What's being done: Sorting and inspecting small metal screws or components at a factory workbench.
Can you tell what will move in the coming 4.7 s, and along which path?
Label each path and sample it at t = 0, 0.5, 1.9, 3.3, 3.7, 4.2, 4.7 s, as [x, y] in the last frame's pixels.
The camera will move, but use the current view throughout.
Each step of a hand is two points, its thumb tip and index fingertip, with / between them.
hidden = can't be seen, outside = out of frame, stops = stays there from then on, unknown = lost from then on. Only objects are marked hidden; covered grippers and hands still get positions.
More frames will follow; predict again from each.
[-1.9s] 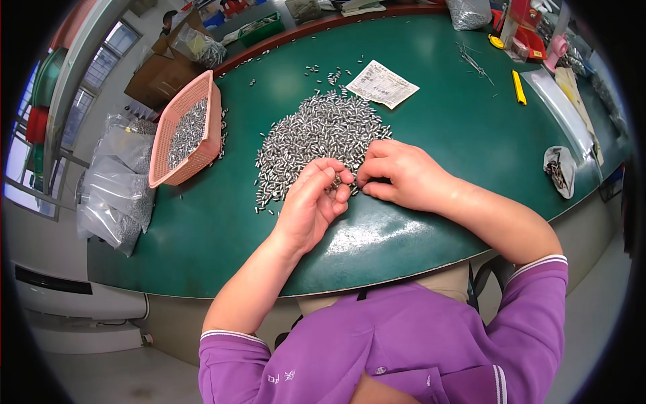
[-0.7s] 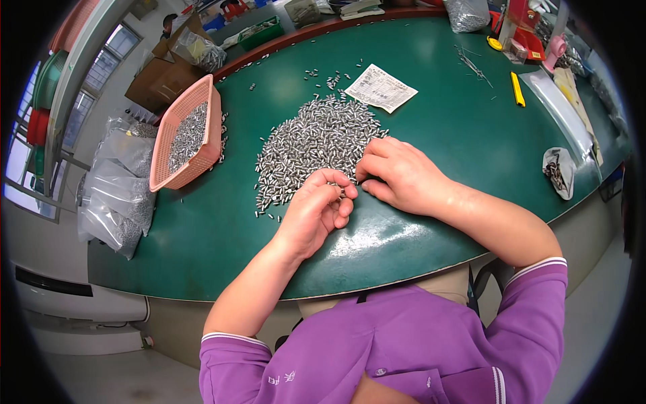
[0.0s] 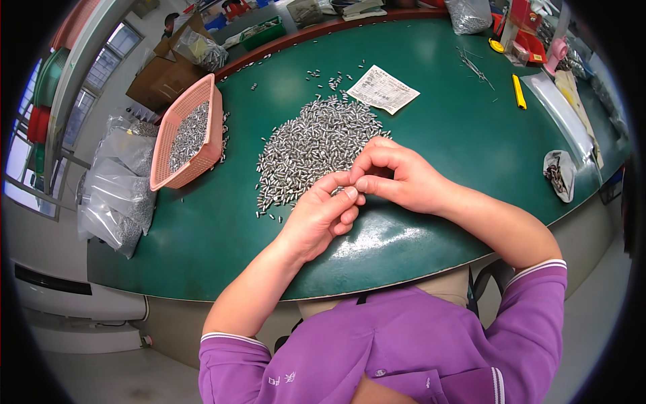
left hand: [352, 188]/[357, 179] [345, 180]/[357, 184] [343, 180]/[354, 187] [340, 183]/[354, 181] [352, 187]/[357, 182] [343, 179]/[355, 182] [354, 186]/[360, 186]
right hand: [361, 183]/[359, 177] [377, 171]/[374, 162] [389, 153]/[376, 137] [374, 180]/[373, 172] [366, 180]/[362, 174] [376, 180]/[374, 173] [364, 185]/[359, 178]

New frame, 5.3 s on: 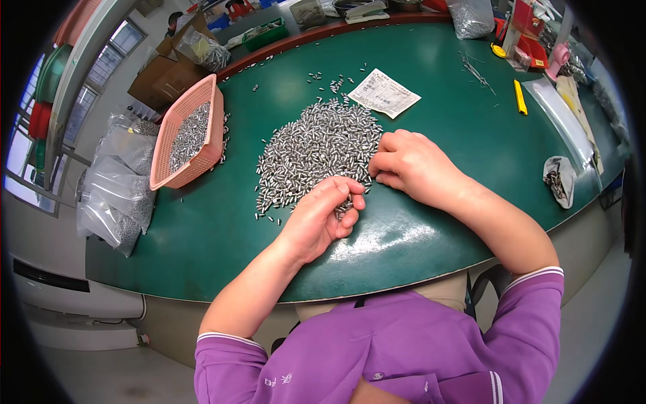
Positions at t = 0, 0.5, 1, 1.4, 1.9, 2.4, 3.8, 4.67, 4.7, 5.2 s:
handful of small silver metal pins: [343, 207] [343, 209] [338, 196] [344, 209] [338, 194] [342, 205] [340, 209] [341, 203] [341, 203] [337, 194]
right hand: [384, 177]/[380, 170] [380, 182]/[378, 177] [364, 188]/[357, 183] [378, 186]/[373, 179] [364, 188]/[361, 183] [376, 191]/[373, 184] [371, 188]/[369, 179] [374, 193]/[371, 185] [373, 189]/[371, 181] [367, 180]/[362, 172]

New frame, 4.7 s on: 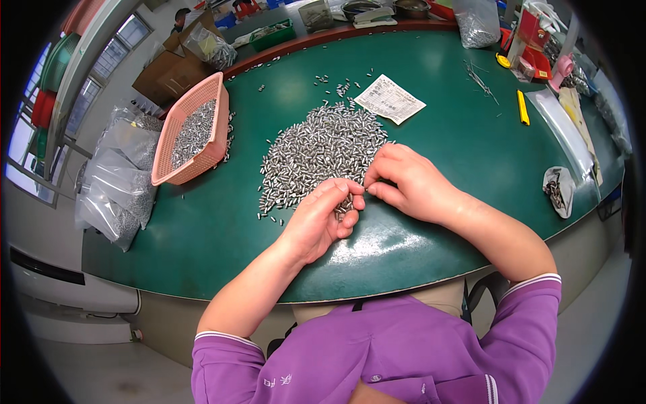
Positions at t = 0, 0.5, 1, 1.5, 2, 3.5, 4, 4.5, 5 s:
left hand: [347, 185]/[358, 189] [354, 191]/[359, 190] [343, 183]/[357, 191] [344, 184]/[352, 192] [357, 193]/[360, 190] [344, 184]/[359, 189] [344, 184]/[357, 190] [357, 193]/[359, 187] [348, 187]/[359, 191]
right hand: [376, 193]/[374, 186] [371, 184]/[366, 176] [389, 181]/[382, 174] [392, 180]/[389, 174] [368, 193]/[366, 183] [384, 182]/[380, 175] [384, 177]/[384, 170] [367, 187]/[364, 182] [381, 188]/[375, 179]

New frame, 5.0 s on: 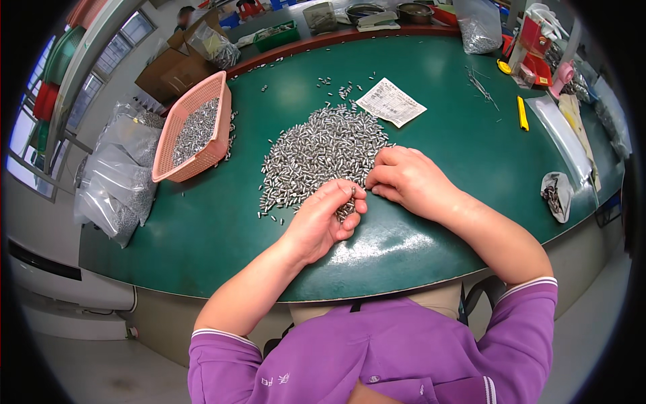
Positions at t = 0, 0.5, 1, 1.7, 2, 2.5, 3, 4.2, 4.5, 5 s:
right hand: [381, 190]/[376, 181] [389, 174]/[387, 167] [371, 188]/[370, 181] [388, 173]/[383, 166] [388, 175]/[387, 167] [370, 195]/[368, 185] [413, 153]/[402, 134] [408, 183]/[398, 174] [375, 184]/[370, 170] [379, 178]/[373, 166]

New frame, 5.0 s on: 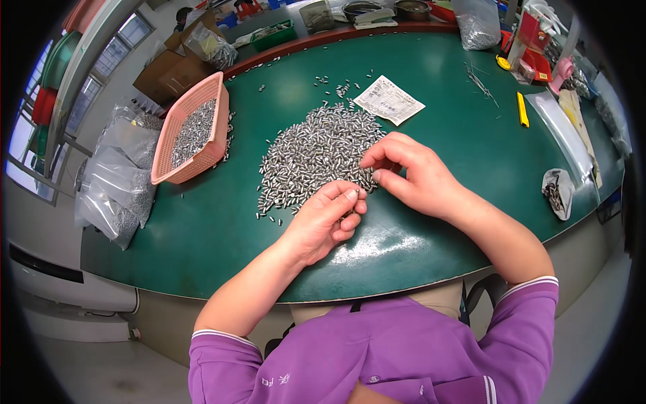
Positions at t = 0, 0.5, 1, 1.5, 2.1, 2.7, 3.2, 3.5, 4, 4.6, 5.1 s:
handful of small silver metal pins: [344, 214] [346, 211] [346, 213] [343, 204] [348, 212] [344, 201] [345, 212] [345, 213] [344, 219] [346, 213] [346, 212]
right hand: [378, 177]/[371, 165] [384, 186]/[378, 179] [382, 190]/[380, 181] [369, 198]/[368, 188] [388, 182]/[384, 175] [367, 196]/[365, 191] [384, 189]/[380, 182] [382, 195]/[382, 187] [374, 193]/[373, 184] [373, 185]/[375, 178] [380, 167]/[376, 161]

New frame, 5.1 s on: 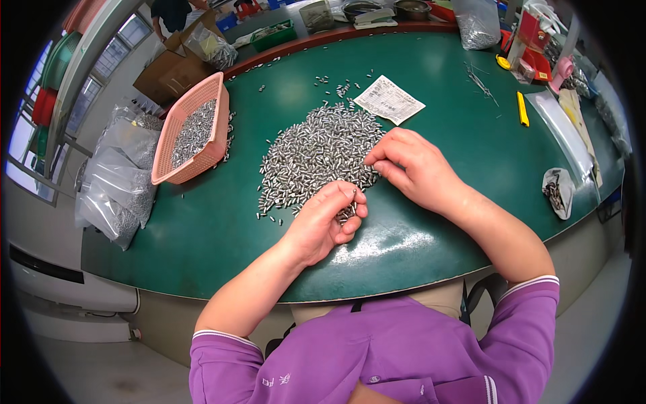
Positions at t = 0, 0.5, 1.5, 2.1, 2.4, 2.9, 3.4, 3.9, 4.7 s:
handful of small silver metal pins: [346, 212] [348, 213] [348, 210] [343, 202] [348, 213] [340, 198] [346, 209] stops
right hand: [381, 167]/[377, 161] [387, 178]/[387, 170] [385, 178]/[385, 172] [371, 194]/[370, 185] [383, 183]/[382, 177] [365, 191]/[363, 186] [383, 174]/[379, 166] [381, 179]/[382, 173] [382, 187]/[378, 180]

